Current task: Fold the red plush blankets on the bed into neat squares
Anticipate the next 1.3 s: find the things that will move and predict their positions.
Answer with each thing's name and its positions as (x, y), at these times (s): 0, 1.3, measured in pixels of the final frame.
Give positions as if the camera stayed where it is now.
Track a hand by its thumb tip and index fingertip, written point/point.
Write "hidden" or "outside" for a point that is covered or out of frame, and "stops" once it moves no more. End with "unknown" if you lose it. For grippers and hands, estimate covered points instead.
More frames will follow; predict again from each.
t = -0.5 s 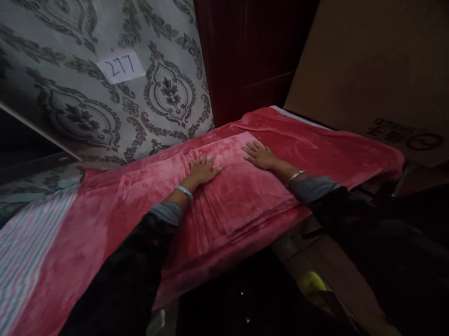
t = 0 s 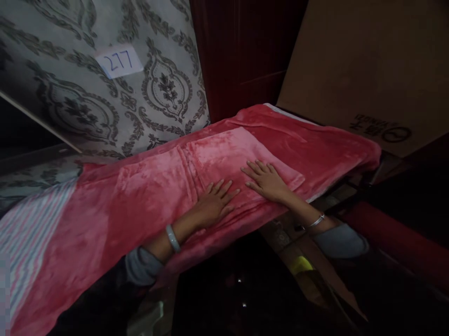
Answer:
left hand: (234, 209)/(239, 192) (198, 231)/(201, 211)
right hand: (245, 184)/(241, 171) (225, 212)/(211, 201)

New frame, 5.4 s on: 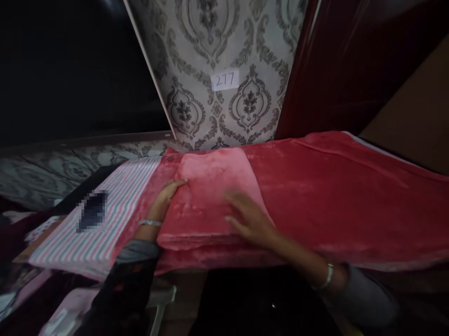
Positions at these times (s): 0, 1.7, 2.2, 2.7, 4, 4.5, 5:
pink-red plush blanket: (213, 194) (285, 209) (268, 178) (263, 192) (264, 189) (258, 183) (256, 188)
left hand: (189, 181)/(187, 180) (233, 185)/(227, 180) (216, 169)/(209, 163) (204, 209)/(204, 233) (221, 163)/(223, 166) unknown

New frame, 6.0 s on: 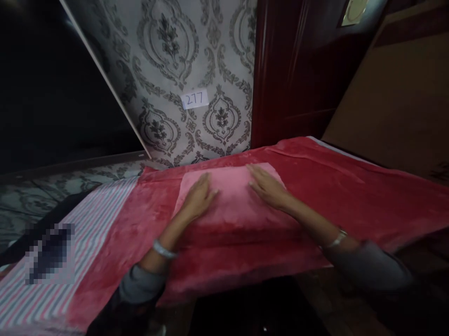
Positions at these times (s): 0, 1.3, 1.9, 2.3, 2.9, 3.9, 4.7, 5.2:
left hand: (212, 188)/(207, 174) (211, 211)/(210, 198) (240, 249)/(240, 220) (238, 247)/(240, 219) (225, 252)/(220, 222) (205, 255)/(199, 225) (202, 253)/(199, 225) (229, 244)/(230, 219)
right hand: (250, 183)/(247, 168) (247, 191)/(239, 181) (222, 179)/(219, 174) (223, 177)/(220, 171) (196, 195)/(188, 187) (187, 221)/(174, 216) (181, 187)/(177, 179) (246, 195)/(236, 184)

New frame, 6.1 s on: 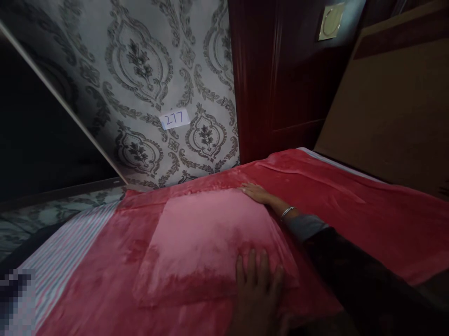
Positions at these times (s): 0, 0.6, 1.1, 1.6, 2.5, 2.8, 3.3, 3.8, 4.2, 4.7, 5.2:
pink-red plush blanket: (212, 239) (212, 239) (212, 239) (212, 239) (212, 239) (212, 239) (216, 237) (220, 234) (217, 241) stops
left hand: (282, 306)/(281, 266) (256, 291)/(253, 264) (242, 300)/(235, 261) (240, 303)/(236, 265) (188, 268)/(182, 246) (187, 266)/(181, 244) (159, 265)/(154, 248) unknown
right hand: (241, 190)/(237, 188) (229, 227)/(218, 216) (219, 213)/(213, 201) (221, 204)/(218, 193) (203, 253)/(197, 234) (261, 250)/(256, 228) (279, 249)/(284, 222) (291, 243)/(286, 227) (235, 245)/(227, 222) (227, 255)/(220, 234) (263, 244)/(260, 223)

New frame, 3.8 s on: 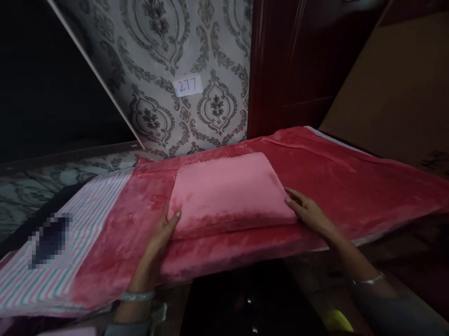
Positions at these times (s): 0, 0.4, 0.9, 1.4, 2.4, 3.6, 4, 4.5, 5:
right hand: (288, 194)/(285, 186) (243, 194)/(236, 179) (234, 205)/(228, 191) (264, 198)/(263, 184) (282, 214)/(276, 196) (283, 219)/(275, 197) (287, 219)/(278, 200) (252, 221)/(242, 207) (226, 201)/(214, 190)

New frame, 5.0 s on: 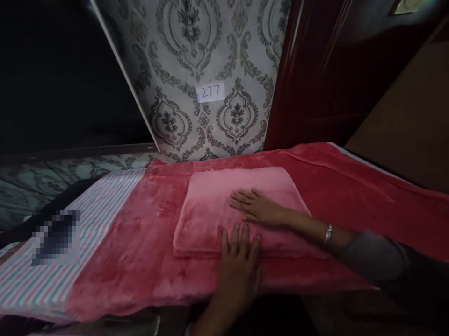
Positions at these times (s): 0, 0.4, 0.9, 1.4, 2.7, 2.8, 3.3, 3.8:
left hand: (257, 263)/(260, 236) (259, 267)/(260, 238) (242, 257)/(246, 234) (239, 264)/(238, 233) (212, 262)/(214, 231) (211, 262)/(213, 230) (207, 253)/(211, 229) (276, 206)/(282, 194)
right hand: (240, 217)/(228, 203) (232, 185)/(229, 175) (226, 189)/(222, 178) (208, 191)/(205, 181) (187, 193)/(184, 186) (186, 192)/(184, 184) (247, 229)/(236, 210) (268, 243)/(257, 218)

